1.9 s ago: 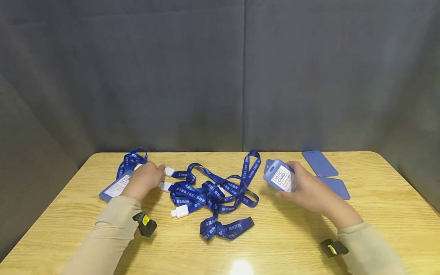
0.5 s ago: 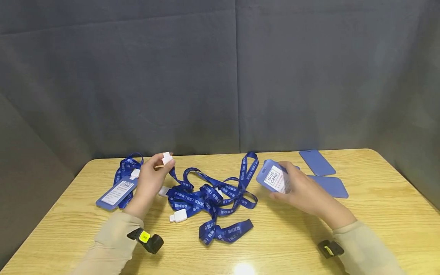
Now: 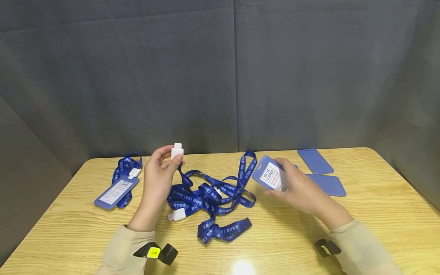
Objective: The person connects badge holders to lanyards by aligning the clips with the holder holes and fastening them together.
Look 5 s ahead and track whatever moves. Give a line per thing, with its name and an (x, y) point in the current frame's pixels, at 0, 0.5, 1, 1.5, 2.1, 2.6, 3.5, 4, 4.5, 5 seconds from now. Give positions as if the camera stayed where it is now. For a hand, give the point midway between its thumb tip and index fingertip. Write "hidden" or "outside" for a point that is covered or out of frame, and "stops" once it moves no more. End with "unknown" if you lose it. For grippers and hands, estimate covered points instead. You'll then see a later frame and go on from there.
blue ID badge holder: (270, 175) (265, 175) (255, 184) (249, 191) (246, 196) (245, 201) (250, 203) stops
blue lanyard with white clip: (184, 173) (208, 184) (213, 192) (212, 193) (212, 195) (211, 196) (213, 194) stops
left hand: (181, 150) (206, 167) (219, 177) (218, 179) (220, 186) (219, 187) (224, 194) stops
right hand: (269, 173) (264, 172) (251, 180) (244, 185) (242, 189) (241, 196) (245, 198) stops

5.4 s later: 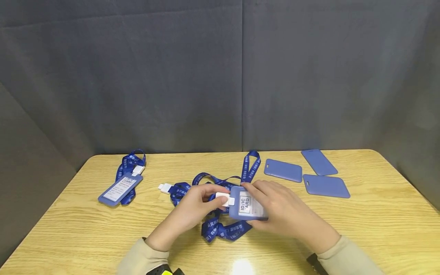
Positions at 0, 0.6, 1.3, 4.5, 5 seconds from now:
blue ID badge holder: (250, 204) (262, 186) (313, 155) hidden hidden
blue lanyard with white clip: (217, 191) (225, 186) (256, 158) hidden hidden
left hand: (229, 192) (220, 181) (219, 182) (222, 187) (223, 188)
right hand: (245, 198) (257, 180) (304, 148) unknown

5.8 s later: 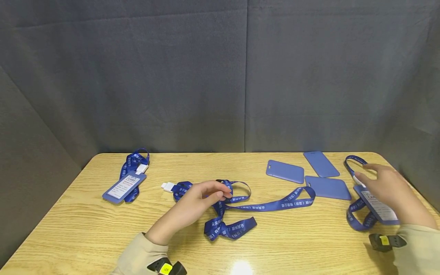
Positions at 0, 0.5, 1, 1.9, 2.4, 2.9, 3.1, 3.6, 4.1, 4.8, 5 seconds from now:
blue ID badge holder: (285, 172) (285, 172) (283, 169) (281, 170) (281, 164) (286, 160) (286, 160) (290, 157) stops
left hand: (228, 189) (229, 190) (231, 191) (233, 195) (231, 194) (230, 191) (225, 184) (213, 175) (208, 177) (195, 192) (197, 195)
right hand: (353, 167) (312, 166) (281, 167) (277, 170) (278, 163) (284, 160) (284, 158) (290, 151) (295, 152) stops

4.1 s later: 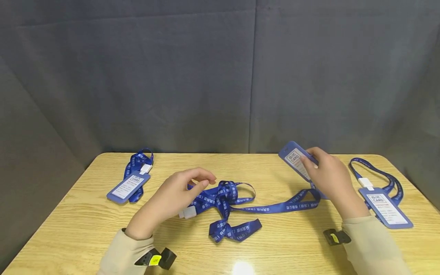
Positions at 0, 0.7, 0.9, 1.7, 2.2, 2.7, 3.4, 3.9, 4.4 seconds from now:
blue ID badge holder: (300, 162) (302, 161) (300, 163) (295, 167) (294, 168) (292, 168) (290, 169) (279, 172) (266, 179)
blue lanyard with white clip: (245, 209) (245, 209) (245, 209) (236, 209) (238, 210) (238, 210) (223, 200) (214, 198) (217, 197)
left hand: (214, 178) (200, 194) (202, 196) (199, 207) (199, 209) (207, 209) (208, 172) (194, 159) (200, 163)
right hand: (301, 154) (304, 154) (301, 155) (296, 159) (294, 161) (292, 161) (290, 163) (280, 166) (267, 172)

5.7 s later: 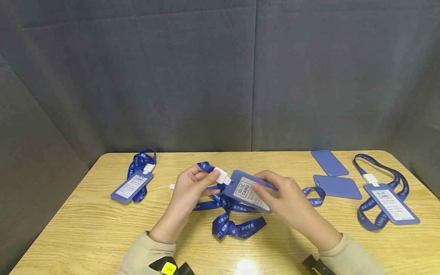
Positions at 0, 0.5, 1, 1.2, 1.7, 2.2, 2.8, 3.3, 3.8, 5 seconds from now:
blue ID badge holder: (250, 192) (250, 192) (248, 195) (247, 195) (247, 196) (247, 198) (245, 197) (238, 203) (253, 187) (301, 153)
blue lanyard with white clip: (220, 193) (219, 193) (219, 194) (218, 194) (219, 194) (219, 194) (217, 193) (215, 190) (227, 186) (249, 170)
right hand: (250, 182) (249, 181) (248, 181) (247, 181) (246, 182) (246, 182) (244, 183) (239, 188) (254, 174) (301, 145)

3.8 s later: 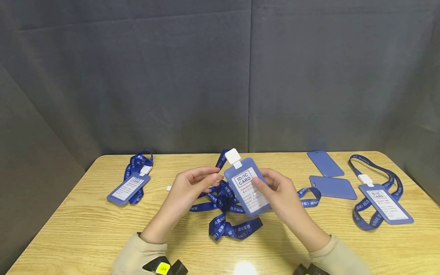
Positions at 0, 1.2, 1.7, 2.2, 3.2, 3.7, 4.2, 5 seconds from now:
blue ID badge holder: (249, 188) (296, 154) (308, 150) (298, 160) (284, 179) (280, 182) stops
blue lanyard with white clip: (223, 186) (244, 170) (251, 170) (248, 177) (247, 182) stops
right hand: (250, 175) (296, 145) (309, 141) (300, 151) (289, 173) (290, 169) (289, 166) (306, 169)

